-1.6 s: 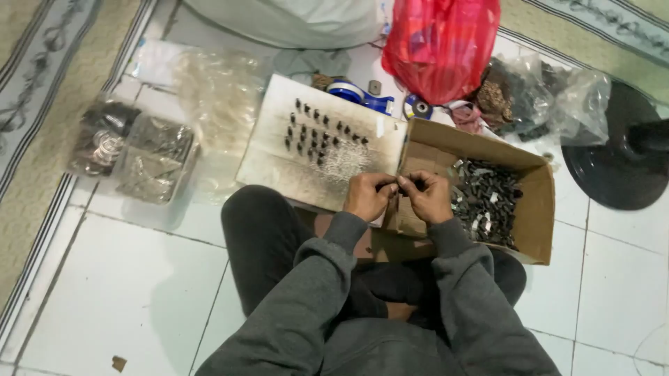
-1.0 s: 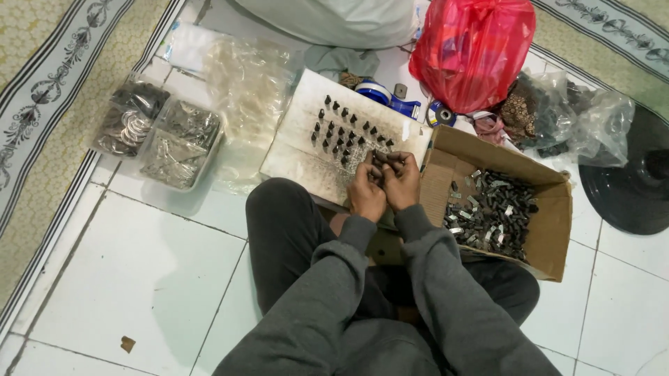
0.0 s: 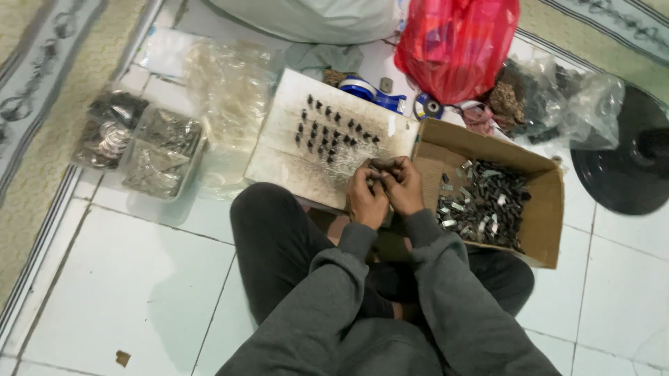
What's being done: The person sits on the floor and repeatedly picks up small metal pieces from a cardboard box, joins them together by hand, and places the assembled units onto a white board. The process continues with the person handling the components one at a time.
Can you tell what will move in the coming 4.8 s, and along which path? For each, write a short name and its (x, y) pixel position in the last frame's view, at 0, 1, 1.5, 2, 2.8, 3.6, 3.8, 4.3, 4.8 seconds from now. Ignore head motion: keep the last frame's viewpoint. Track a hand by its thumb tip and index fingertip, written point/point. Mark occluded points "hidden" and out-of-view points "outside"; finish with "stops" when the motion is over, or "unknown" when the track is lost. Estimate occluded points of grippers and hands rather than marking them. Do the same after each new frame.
small black metal piece: hidden hidden (448, 174) (447, 174) (441, 176) (428, 182) (426, 185) (424, 180) (417, 180)
small metal clip part: hidden hidden hidden hidden (449, 178) (431, 183) (428, 185) (427, 180) (421, 181)
left hand: (373, 183)/(375, 180) (441, 204)/(441, 198) (452, 167)/(442, 166) (448, 173)/(446, 170) (438, 178)/(434, 171) (429, 182)/(426, 174) (425, 185)/(424, 176) (421, 178)/(416, 171) (419, 178)/(414, 172)
right hand: (383, 173)/(386, 163) (448, 201)/(447, 196) (460, 177)/(460, 173) (453, 190)/(455, 186) (456, 180)/(456, 175) (435, 182)/(434, 177) (432, 183)/(431, 179) (434, 180)/(431, 172) (420, 182)/(422, 175)

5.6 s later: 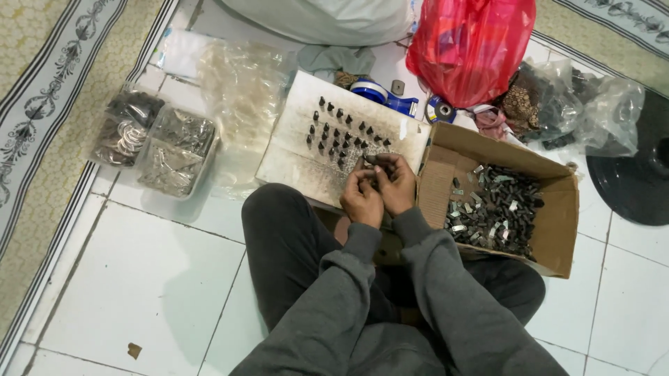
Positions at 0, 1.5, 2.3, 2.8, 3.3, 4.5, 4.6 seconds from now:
small black metal piece: hidden hidden hidden (473, 176) (462, 185) (424, 184) (424, 186)
small metal clip part: hidden hidden hidden (487, 187) (474, 181) (426, 183) (425, 185)
left hand: (361, 181)/(374, 174) (453, 191)/(449, 190) (455, 199)/(449, 202) (473, 176)/(473, 173) (459, 189)/(457, 182) (421, 182)/(421, 175) (422, 183)/(424, 176)
right hand: (378, 167)/(378, 156) (499, 192)/(501, 185) (460, 205)/(462, 200) (491, 190)/(495, 186) (476, 185)/(480, 178) (428, 184)/(431, 180) (427, 188)/(430, 184)

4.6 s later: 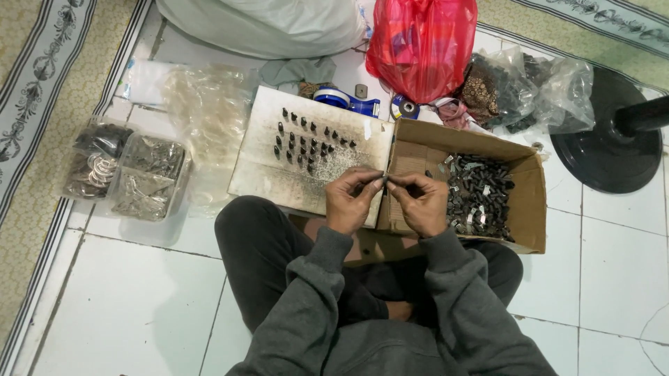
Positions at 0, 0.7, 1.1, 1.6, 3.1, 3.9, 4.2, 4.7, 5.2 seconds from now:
small black metal piece: (383, 180) (390, 184) (394, 189) (378, 185) hidden hidden hidden hidden hidden
small metal clip part: (387, 180) (394, 184) (397, 189) (380, 185) hidden hidden hidden hidden hidden
left hand: (381, 177)/(381, 170) (389, 184)/(386, 174) (393, 187)/(390, 177) (371, 184)/(364, 177) (342, 190)/(343, 186) (438, 190)/(436, 188) (436, 188)/(435, 185) (449, 181)/(443, 172) (444, 163)/(445, 156)
right hand: (389, 182)/(391, 177) (394, 185)/(393, 175) (392, 189)/(394, 179) (382, 188)/(384, 182) (350, 184)/(352, 183) (476, 187)/(480, 183) (464, 187)/(464, 183) (450, 174)/(450, 171) (439, 189)/(439, 181)

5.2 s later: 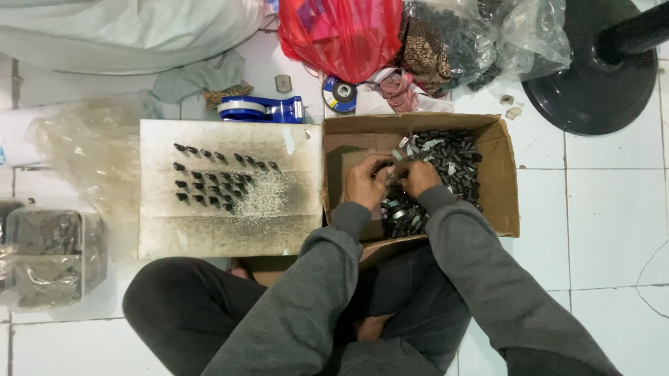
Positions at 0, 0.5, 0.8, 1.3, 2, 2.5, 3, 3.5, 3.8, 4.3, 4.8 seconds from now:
small black metal piece: (391, 165) (378, 185) (360, 199) (339, 218) (344, 218) (343, 218) (335, 215) (314, 215) (294, 214) (249, 211) (240, 208)
small metal clip part: hidden (396, 167) (370, 188) (351, 207) (349, 218) (346, 218) (339, 214) (316, 214) (296, 214) (249, 211) (240, 208)
left hand: (389, 164)/(390, 155) (377, 193)/(371, 184) (356, 204)/(353, 195) (339, 222)/(335, 213) (337, 221)/(337, 212) (334, 224)/(333, 215) (327, 218)/(331, 210) (304, 222)/(307, 216) (289, 222)/(289, 215) (250, 230)/(250, 221) (249, 225)/(250, 218)
right hand: (399, 179)/(399, 169) (397, 173)/(403, 162) (370, 194)/(376, 185) (352, 212)/(357, 203) (356, 218)/(352, 207) (352, 211)/(351, 207) (345, 217)/(344, 207) (322, 213)/(322, 205) (299, 216)/(303, 207) (260, 211)/(258, 204) (255, 215)/(260, 216)

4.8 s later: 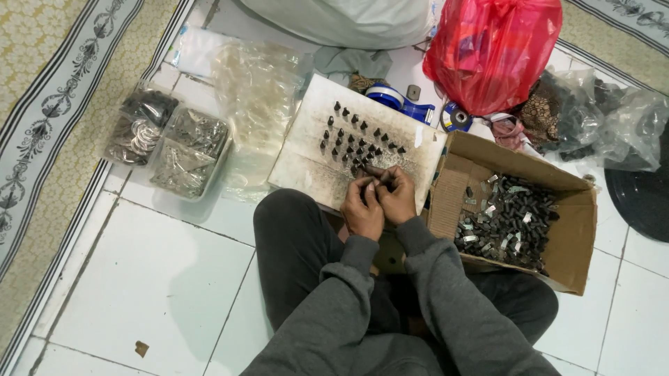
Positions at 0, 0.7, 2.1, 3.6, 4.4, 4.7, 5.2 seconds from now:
small black metal piece: hidden hidden (484, 201) (449, 206) (441, 209) (439, 208) (393, 190)
small metal clip part: hidden hidden (523, 205) (454, 206) (445, 210) (442, 209) (393, 190)
left hand: (368, 186)/(370, 181) (451, 213)/(454, 208) (487, 204)/(482, 199) (449, 206)/(444, 198) (443, 207)/(439, 199) (437, 206)/(433, 200) (385, 199)/(386, 190)
right hand: (375, 180)/(382, 181) (494, 202)/(498, 197) (527, 207)/(528, 203) (456, 206)/(461, 201) (446, 215)/(448, 206) (445, 211)/(443, 207) (394, 194)/(397, 187)

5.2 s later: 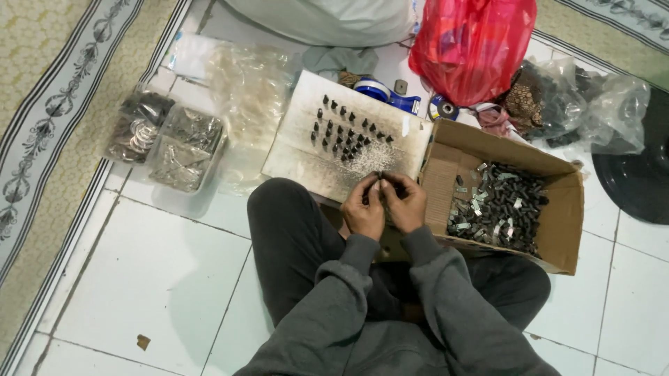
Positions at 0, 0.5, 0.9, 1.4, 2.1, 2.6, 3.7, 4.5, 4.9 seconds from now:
small black metal piece: (380, 176) (366, 153) (366, 151) hidden hidden hidden hidden hidden hidden
small metal clip part: (380, 176) (366, 153) (366, 151) hidden hidden hidden hidden hidden hidden
left hand: (372, 185)/(373, 177) (373, 169)/(371, 166) (371, 168)/(371, 165) (402, 182)/(402, 178) (469, 208)/(470, 205) (482, 205)/(481, 198) (475, 214)/(474, 207) (456, 173)/(457, 171) (448, 177)/(448, 171)
right hand: (382, 182)/(384, 174) (379, 166)/(382, 156) (378, 167)/(383, 158) (406, 183)/(412, 174) (498, 211)/(499, 207) (488, 207)/(487, 201) (499, 204)/(500, 201) (475, 177)/(479, 174) (459, 179)/(465, 177)

